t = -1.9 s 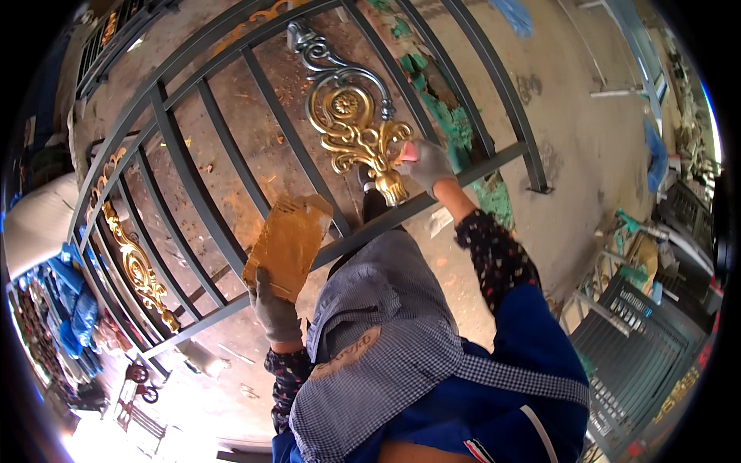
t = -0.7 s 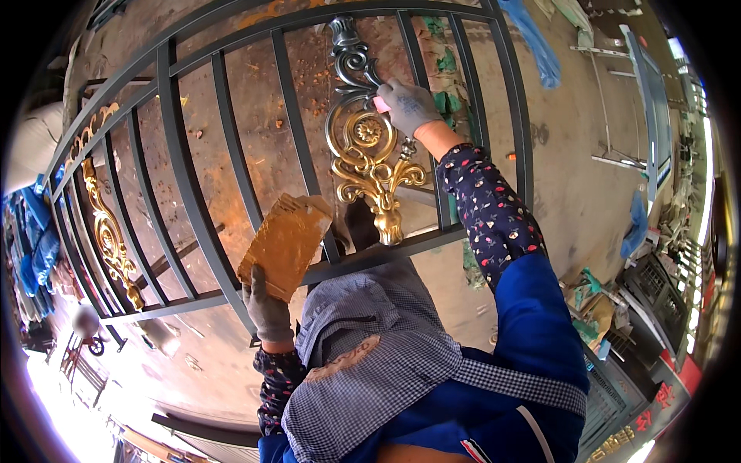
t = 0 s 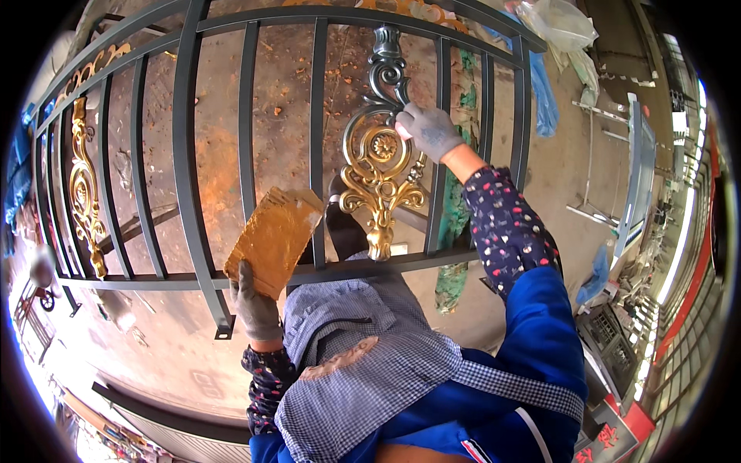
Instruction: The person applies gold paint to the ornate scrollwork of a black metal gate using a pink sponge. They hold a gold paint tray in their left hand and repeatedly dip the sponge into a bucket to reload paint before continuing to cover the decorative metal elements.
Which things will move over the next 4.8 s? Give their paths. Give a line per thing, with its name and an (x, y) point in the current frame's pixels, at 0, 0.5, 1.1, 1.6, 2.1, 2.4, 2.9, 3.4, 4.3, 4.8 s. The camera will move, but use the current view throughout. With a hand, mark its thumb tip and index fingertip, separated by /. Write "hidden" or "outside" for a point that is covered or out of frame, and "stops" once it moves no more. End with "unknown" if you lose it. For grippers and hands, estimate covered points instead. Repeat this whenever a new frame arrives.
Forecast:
pink sponge: (403, 128) (410, 116) (409, 110) (382, 101) (352, 114) (348, 144) (369, 93) (366, 74) (380, 73) (389, 87)
gold-coated cardboard paint tray: (274, 241) (282, 234) (270, 239) (261, 246) (252, 253) (249, 255) (252, 246) (252, 239) (257, 232) (260, 226)
right hand: (411, 126)/(406, 122) (414, 120)/(411, 106) (403, 116)/(412, 104) (378, 103)/(383, 99) (355, 122)/(357, 111) (350, 144)/(350, 134) (371, 97)/(373, 86) (368, 79)/(368, 66) (384, 74)/(381, 63) (394, 88)/(390, 79)

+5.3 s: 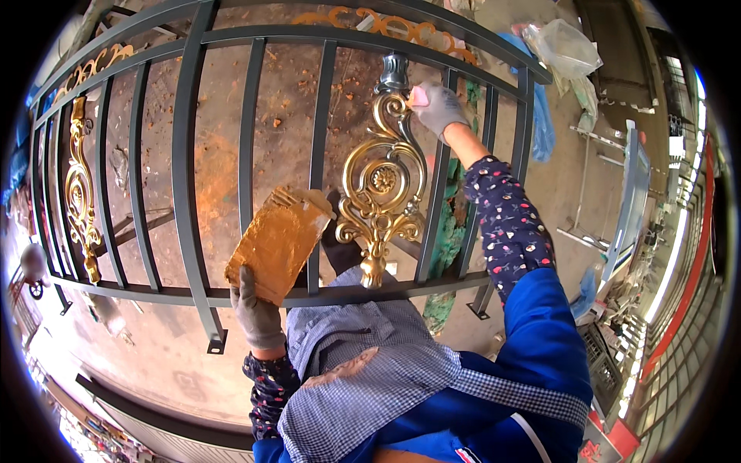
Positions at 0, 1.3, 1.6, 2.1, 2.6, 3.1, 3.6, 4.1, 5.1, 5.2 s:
pink sponge: (417, 98) (447, 141) (435, 156) (427, 190) (409, 145) (417, 144) (374, 145) (391, 138) (273, 348) (261, 354)
gold-coated cardboard paint tray: (279, 243) (313, 234) (298, 243) (319, 245) (302, 253) (295, 253) (295, 257) (282, 264) (210, 353) (211, 361)
left hand: (241, 270)/(245, 254) (288, 273)/(276, 250) (263, 268)/(266, 252) (277, 266)/(284, 248) (258, 276)/(270, 259) (255, 277)/(259, 259) (261, 280)/(259, 263) (246, 289)/(252, 271) (201, 384)/(200, 360) (205, 391)/(202, 367)
right hand: (409, 101)/(414, 93) (436, 141)/(437, 144) (427, 158)/(435, 156) (422, 190)/(427, 187) (409, 150)/(414, 141) (413, 146)/(418, 141) (382, 148)/(386, 140) (398, 144)/(395, 130) (299, 364)/(260, 327) (286, 368)/(246, 334)

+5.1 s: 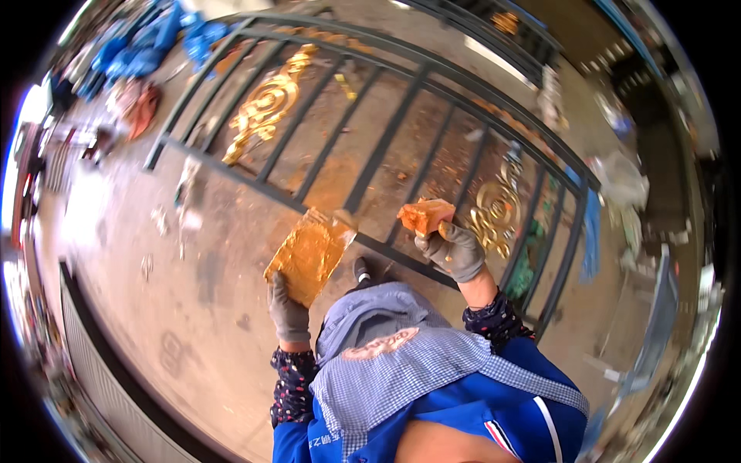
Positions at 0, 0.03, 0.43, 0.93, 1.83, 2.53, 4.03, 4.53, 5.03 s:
pink sponge: (426, 215) (416, 215) (269, 316) (153, 343) (88, 202) (113, 87) (225, 75) (215, 72) (207, 63)
gold-coated cardboard paint tray: (310, 255) (301, 264) (242, 335) (163, 353) (96, 211) (115, 96) (223, 84) stops
left hand: (276, 275)/(290, 259) (270, 286)/(283, 269) (222, 362)/(226, 345) (155, 379)/(158, 366) (84, 223)/(89, 219) (100, 102)/(106, 102) (212, 86)/(214, 81) (213, 73)/(217, 71) (208, 65)/(207, 61)
right hand: (444, 225)/(423, 201) (435, 224)/(412, 201) (275, 314)/(264, 293) (150, 339)/(155, 336) (87, 202)/(90, 199) (113, 87)/(118, 83) (222, 77)/(225, 77) (229, 92)/(234, 90) (225, 86)/(229, 85)

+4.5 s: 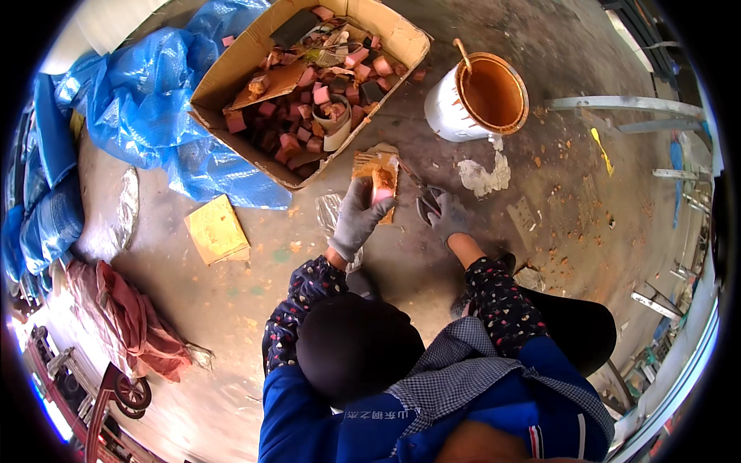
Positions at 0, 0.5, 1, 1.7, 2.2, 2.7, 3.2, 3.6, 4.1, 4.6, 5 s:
pink sponge: (382, 189) (338, 175) (288, 133) (297, 133) (285, 136) (298, 144) (298, 148) (335, 237) (357, 220) (372, 235) (367, 248)
gold-coated cardboard paint tray: (375, 179) (375, 179) (375, 179) (375, 179) (375, 179) (375, 179) (375, 179) (375, 179) (375, 179) (398, 190) (421, 210)
black-handled scissors: (423, 192) (442, 196) (370, 172) (344, 159) (352, 141) (344, 157) (350, 150) (451, 193) (467, 211) stops
left hand: (393, 201)/(383, 180) (353, 183)/(328, 162) (304, 142)/(273, 130) (313, 144)/(285, 129) (291, 151)/(280, 131) (293, 155)/(297, 133) (292, 159)/(297, 137) (311, 210)/(332, 217) (348, 196)/(345, 191) (370, 200)/(376, 198) (383, 212)/(380, 224)
right hand: (427, 212)/(437, 200) (437, 216)/(442, 204) (365, 196)/(370, 174) (349, 183)/(366, 165) (354, 164)/(369, 154) (356, 177)/(374, 148) (364, 164)/(383, 150) (453, 201)/(462, 196) (407, 203)/(407, 196) (425, 193)/(419, 192) (445, 155)/(445, 152)

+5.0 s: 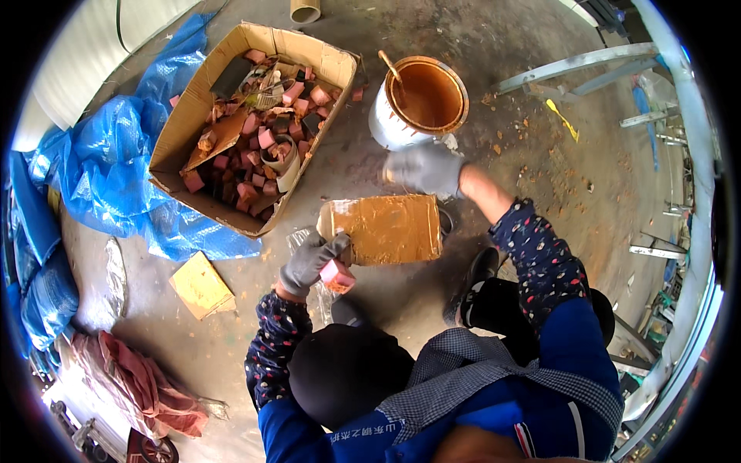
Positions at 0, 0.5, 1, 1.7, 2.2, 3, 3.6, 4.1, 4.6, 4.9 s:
pink sponge: (337, 277) (343, 265) (342, 244) (346, 242) (345, 240) (324, 246) (332, 246) (352, 230) (357, 232) (358, 234)
gold-coated cardboard paint tray: (381, 229) (360, 204) (356, 179) (355, 175) (352, 172) (323, 178) (328, 179) (350, 161) (355, 164) (356, 165)
hooked paint stirring rod: (393, 69) (403, 60) (435, 91) (427, 91) (423, 111) (408, 127) (427, 121) (476, 105) (437, 137) (438, 135)
left hand: (344, 239)/(347, 251) (330, 233)/(338, 237) (329, 220)/(331, 215) (333, 221)/(332, 207) (333, 223)/(329, 201) (308, 223)/(305, 210) (304, 215)/(320, 222) (326, 198)/(337, 205) (332, 202)/(341, 212) (339, 209)/(341, 203)
right hand: (394, 169)/(394, 166) (414, 63)/(418, 60) (432, 93)/(434, 83) (428, 96)/(439, 94) (419, 108)/(428, 109) (413, 126)/(419, 129) (447, 116)/(443, 123) (559, 130)/(535, 130) (517, 148)/(500, 147) (518, 147)/(500, 144)

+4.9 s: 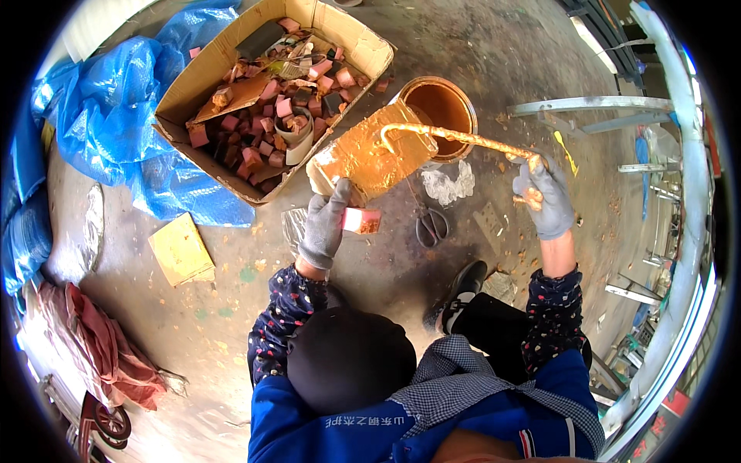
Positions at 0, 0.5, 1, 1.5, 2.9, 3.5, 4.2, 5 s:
pink sponge: (361, 221) (366, 217) (351, 216) (347, 220) (357, 222) (361, 223) (362, 222) (344, 220)
gold-coated cardboard paint tray: (372, 152) (376, 150) (361, 148) (356, 149) (366, 154) (372, 154) (372, 152) (353, 147)
hooked paint stirring rod: (462, 137) (469, 132) (474, 115) (442, 126) (462, 118) (463, 123) (463, 131) (456, 122)
left hand: (347, 192)/(349, 187) (347, 181)/(356, 194) (331, 181)/(340, 194) (324, 184)/(335, 194) (341, 188)/(348, 199) (342, 186)/(349, 203) (344, 186)/(349, 199) (325, 188)/(334, 194)
right hand: (535, 162)/(517, 157) (543, 156)/(521, 155) (509, 124)/(500, 124) (441, 128)/(440, 132) (547, 130)/(524, 132) (543, 134)/(520, 137) (538, 140)/(517, 145) (483, 126)/(478, 129)

